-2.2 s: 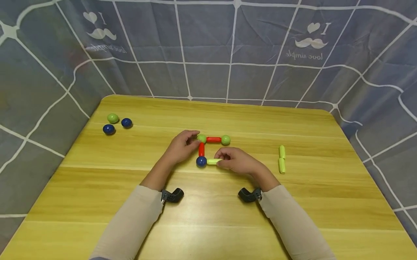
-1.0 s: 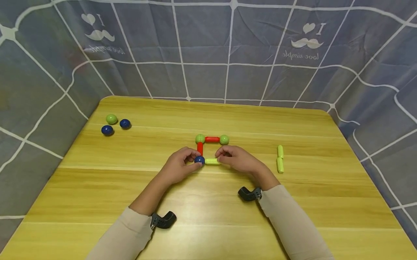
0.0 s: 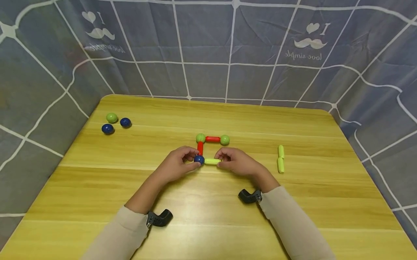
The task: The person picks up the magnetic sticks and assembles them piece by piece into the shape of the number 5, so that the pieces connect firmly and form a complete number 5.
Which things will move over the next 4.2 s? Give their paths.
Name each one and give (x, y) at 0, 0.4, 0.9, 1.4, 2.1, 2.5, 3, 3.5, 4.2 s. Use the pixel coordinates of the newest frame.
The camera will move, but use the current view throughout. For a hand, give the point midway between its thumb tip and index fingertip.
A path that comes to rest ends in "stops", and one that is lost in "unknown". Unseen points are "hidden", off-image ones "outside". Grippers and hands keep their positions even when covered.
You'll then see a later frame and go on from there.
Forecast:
dark blue magnetic ball: (108, 129) (108, 129) (108, 129) (108, 129) (107, 129) (109, 131) (153, 134) (201, 148) (224, 163)
left hand: (197, 160) (185, 160) (174, 160) (134, 139) (107, 128) (110, 130) (152, 135) (201, 151) (223, 164)
right hand: (214, 163) (215, 161) (224, 135) (223, 138) stops

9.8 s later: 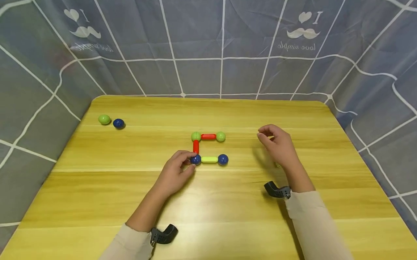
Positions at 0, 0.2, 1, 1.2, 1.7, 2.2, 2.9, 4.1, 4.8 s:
light green magnetic stick: (278, 159) (278, 159) (277, 157) (277, 158) (259, 161) (239, 167) (227, 172) (224, 175) (224, 175)
right hand: (255, 133) (272, 145) (274, 153) (273, 154) (257, 157) (237, 164) (225, 171) (223, 171) (226, 167)

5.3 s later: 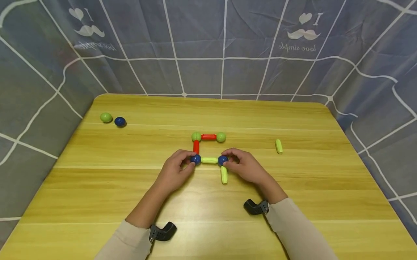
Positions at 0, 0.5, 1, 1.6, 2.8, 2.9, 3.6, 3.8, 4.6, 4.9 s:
dark blue magnetic ball: (120, 122) (120, 122) (120, 122) (120, 122) (126, 127) (130, 126) (163, 136) (171, 150) (207, 183) (216, 186)

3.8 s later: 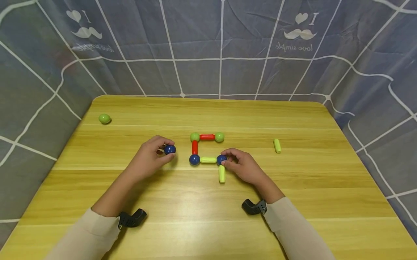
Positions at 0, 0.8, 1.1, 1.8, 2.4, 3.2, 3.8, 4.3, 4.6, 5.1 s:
dark blue magnetic ball: (169, 150) (205, 184) (214, 186) (222, 188) stops
left hand: (171, 151) (206, 187) (217, 190) (222, 191) (221, 188) (194, 159) stops
right hand: (219, 160) (219, 159) (220, 159) (220, 159) (220, 159) (220, 159) (220, 159) (252, 137) (276, 134) (276, 144)

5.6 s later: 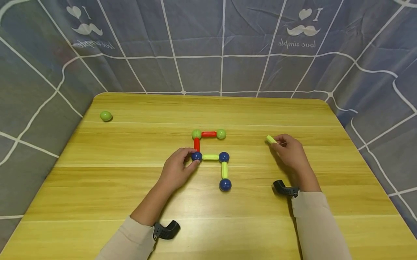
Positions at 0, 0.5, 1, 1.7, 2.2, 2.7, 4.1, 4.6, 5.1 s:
light green magnetic stick: (272, 141) (250, 144) (234, 155) (217, 171) (211, 179) (212, 181) stops
left hand: (196, 157) (196, 157) (196, 157) (196, 157) (196, 157) (196, 157) (196, 157) (179, 150) (121, 126)
right hand: (271, 142) (249, 146) (233, 157) (215, 174) (209, 182) stops

